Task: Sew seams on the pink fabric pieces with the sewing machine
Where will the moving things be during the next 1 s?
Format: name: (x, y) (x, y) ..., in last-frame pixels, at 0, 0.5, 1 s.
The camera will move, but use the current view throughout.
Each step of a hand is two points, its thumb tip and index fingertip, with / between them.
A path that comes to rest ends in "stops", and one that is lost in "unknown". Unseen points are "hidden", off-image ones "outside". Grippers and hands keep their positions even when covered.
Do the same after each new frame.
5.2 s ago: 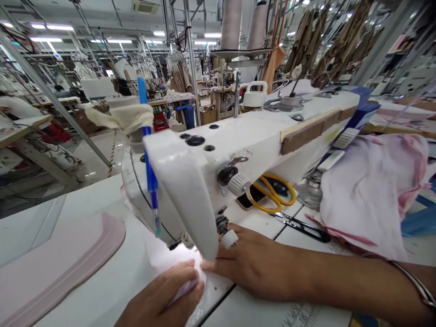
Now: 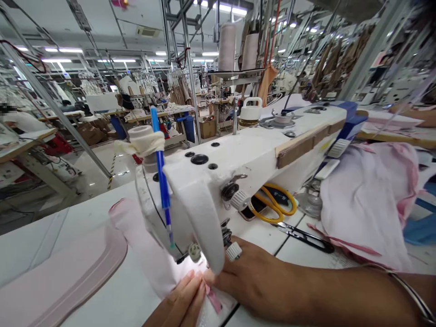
pale pink fabric piece with darker pink trim: (154, 259) (149, 251) (147, 248)
right hand: (219, 286)/(213, 288) (221, 280)/(211, 272) (224, 278)/(211, 270)

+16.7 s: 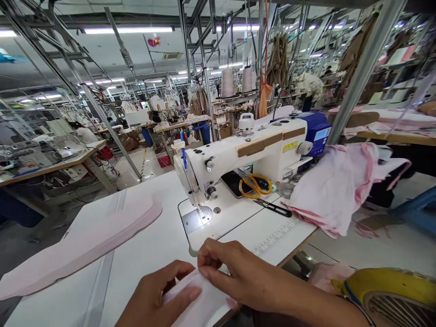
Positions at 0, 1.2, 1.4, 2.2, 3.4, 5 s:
pale pink fabric piece with darker pink trim: (201, 304) (172, 227) (169, 226) (165, 220) (166, 219) (157, 241)
right hand: (206, 271)/(202, 272) (213, 229)/(210, 231) (213, 221)/(210, 226) (217, 213)/(210, 218) stops

